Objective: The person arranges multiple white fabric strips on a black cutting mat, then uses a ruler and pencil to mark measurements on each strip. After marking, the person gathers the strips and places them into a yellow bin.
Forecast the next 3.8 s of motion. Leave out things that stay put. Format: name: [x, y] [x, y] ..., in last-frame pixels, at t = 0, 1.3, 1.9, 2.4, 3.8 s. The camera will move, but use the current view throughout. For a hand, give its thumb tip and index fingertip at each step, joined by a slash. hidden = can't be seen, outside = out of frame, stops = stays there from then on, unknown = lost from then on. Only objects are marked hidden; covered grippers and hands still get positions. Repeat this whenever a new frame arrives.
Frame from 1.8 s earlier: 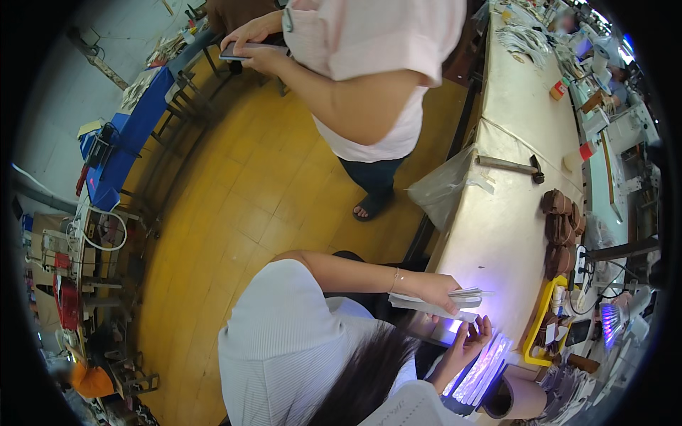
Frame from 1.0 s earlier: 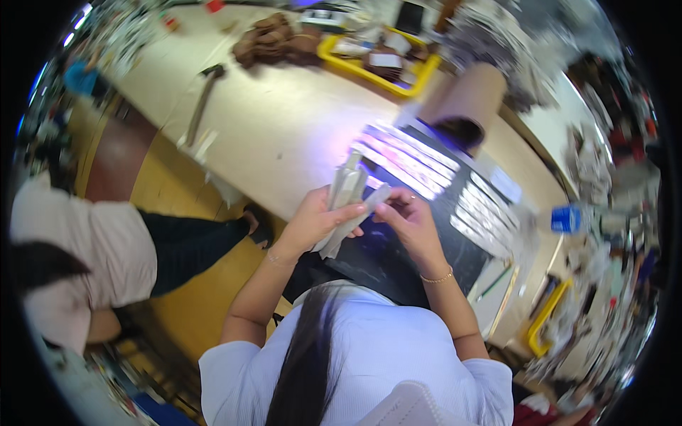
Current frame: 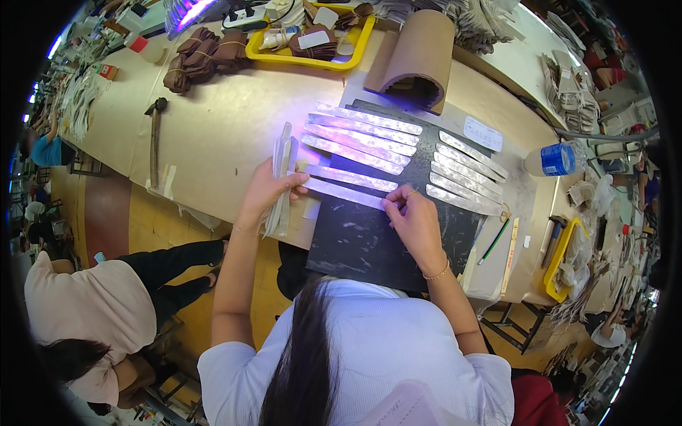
bundle of white fabric strips: [280, 179] [312, 212] [274, 165] [262, 183] [304, 211]
white fabric strip: [343, 193] [344, 179] stops
white fabric strip: hidden [334, 227] [336, 192] [335, 189] [351, 192]
left hand: [306, 176]/[298, 169] [321, 229]/[319, 225] [296, 175]/[289, 167] [267, 159]/[283, 158] [311, 234]/[308, 218]
right hand: [384, 204]/[391, 203] [374, 208]/[375, 204] [380, 205]/[388, 196] [382, 200]/[396, 186] [381, 229]/[377, 225]

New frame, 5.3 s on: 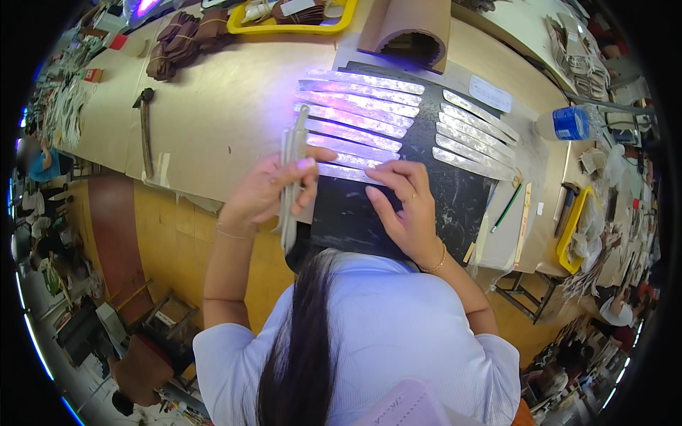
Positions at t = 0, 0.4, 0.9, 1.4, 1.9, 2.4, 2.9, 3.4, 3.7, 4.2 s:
bundle of white fabric strips: [291, 179] [335, 181] [339, 186] [307, 173] [320, 181] [341, 183] [351, 188] [357, 187] [366, 189] [359, 191]
white fabric strip: [343, 174] [332, 164] stops
white fabric strip: hidden hidden hidden [458, 239] [475, 181] [477, 179] [467, 175] stops
white fabric strip: hidden hidden hidden hidden hidden hidden hidden [388, 181] [412, 201] [448, 197]
left hand: [308, 157]/[323, 158] [365, 198]/[364, 187] [365, 190]/[365, 185] [303, 145]/[322, 160] [335, 163]/[349, 167] [370, 177]/[366, 169] [360, 153]/[380, 160] [383, 177]/[383, 174] [391, 181]/[392, 178] [363, 157]/[386, 167]
right hand: [368, 193]/[369, 171] [357, 181]/[360, 165] [363, 185]/[371, 180] [505, 203]/[500, 198] [445, 166]/[447, 166] [419, 179]/[431, 164] [464, 197]/[463, 192] [456, 184]/[465, 180] [432, 190]/[433, 185] [447, 197]/[453, 195]

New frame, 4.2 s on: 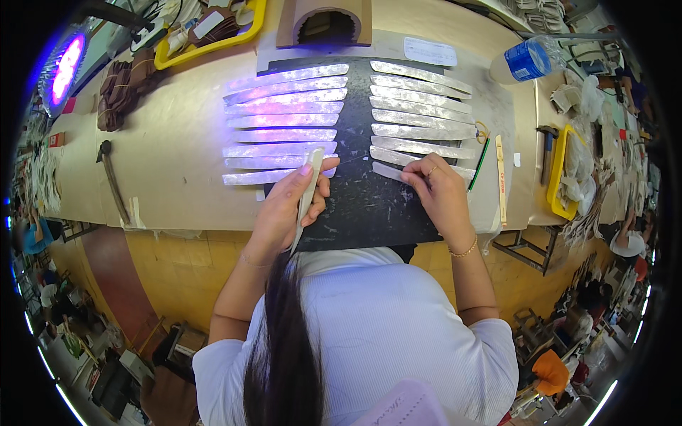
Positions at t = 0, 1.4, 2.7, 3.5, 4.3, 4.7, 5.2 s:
bundle of white fabric strips: [307, 194] [218, 187] hidden hidden hidden hidden hidden
white fabric strip: [405, 177] [421, 170] stops
white fabric strip: hidden hidden [410, 187] [428, 192] [431, 180] [416, 180] [416, 180]
yellow ruler with red lettering: [501, 179] [501, 179] [501, 179] [501, 179] [505, 173] [517, 167] [436, 182]
green pencil: [478, 164] [478, 164] [478, 164] [489, 175] [501, 193] [520, 196] [436, 194]
left hand: [300, 160]/[332, 162] [215, 171]/[236, 173] [396, 240]/[410, 206] [407, 235]/[425, 201] [422, 226]/[424, 178] [396, 240]/[409, 210] [371, 226]/[380, 208]
right hand: [405, 176]/[411, 173] [328, 183]/[333, 180] [414, 187]/[421, 185] [487, 162]/[493, 150] [503, 172]/[507, 169] [511, 164]/[511, 161] [406, 190]/[418, 177]

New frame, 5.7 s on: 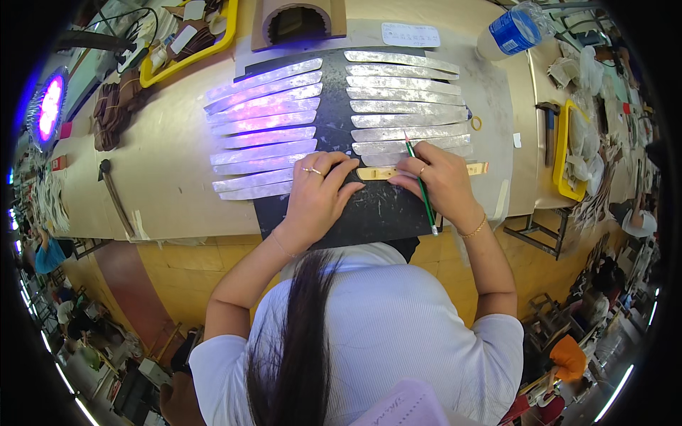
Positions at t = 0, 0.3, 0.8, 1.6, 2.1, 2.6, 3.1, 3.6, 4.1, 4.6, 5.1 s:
yellow ruler with red lettering: [422, 171] [424, 170] [423, 167] [422, 167] [421, 167] [421, 167] [422, 167] [421, 165] [421, 165] [427, 155] [428, 152]
green pencil: [421, 184] [418, 183] [432, 183] [433, 183] [432, 182] [432, 182] [449, 216] [425, 214] [423, 214] [448, 219] [445, 216]
left hand: [358, 186]/[355, 163] [363, 182]/[363, 163] [363, 181]/[364, 164] [372, 187]/[373, 171] [372, 186]/[370, 171] [372, 185]/[372, 172] [371, 184]/[372, 172] [373, 183]/[372, 172] [373, 183]/[373, 171] [375, 171]/[376, 159] [377, 170]/[378, 156]
right hand: [394, 182]/[407, 171] [393, 183]/[405, 169] [409, 183]/[414, 167] [408, 182]/[411, 166] [406, 181]/[410, 165] [407, 181]/[409, 164] [415, 187]/[420, 174] [402, 195]/[408, 188] [403, 193]/[408, 180] [424, 190]/[427, 185] [422, 189]/[425, 183]

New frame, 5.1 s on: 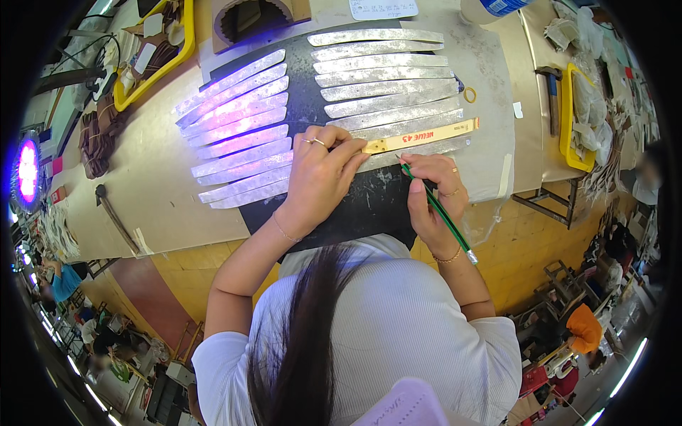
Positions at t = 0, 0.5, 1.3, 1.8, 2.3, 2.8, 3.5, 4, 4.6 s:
green pencil: [437, 210] [422, 195] [442, 195] [448, 192] [443, 196] [439, 194] [427, 191] [418, 187] [401, 170]
right hand: [412, 177]/[414, 171] [397, 170]/[400, 161] [411, 161]/[412, 156] [420, 160]/[422, 150] [415, 164]/[418, 153] [410, 164]/[413, 155] [396, 167]/[400, 156] [387, 162]/[390, 153] [375, 150]/[387, 153]

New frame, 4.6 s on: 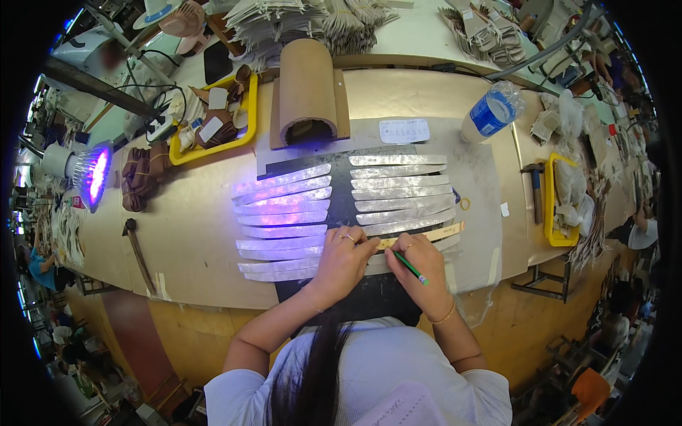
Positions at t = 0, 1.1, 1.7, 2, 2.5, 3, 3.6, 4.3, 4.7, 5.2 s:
yellow ruler with red lettering: [418, 237] [417, 235] [413, 235] [418, 232] [420, 231] [419, 232] [400, 197] [415, 224] stops
green pencil: [408, 265] [389, 266] [385, 263] [405, 260] [403, 268] [411, 281] [464, 288] [463, 285] [456, 287] [452, 287]
left hand: [374, 251]/[377, 242] [369, 247]/[369, 240] [359, 248]/[364, 240] [364, 247]/[366, 239] [364, 247]/[366, 240] [362, 247]/[370, 237] [347, 220]/[343, 210] [373, 235]/[372, 224] stops
right hand: [389, 250]/[399, 252] [379, 254]/[388, 246] [377, 252]/[387, 246] [390, 239]/[400, 239] [388, 234]/[397, 227] [391, 247]/[404, 250] [435, 243]/[441, 242] [436, 247]/[442, 241] [427, 249]/[434, 245] [423, 249]/[429, 245]

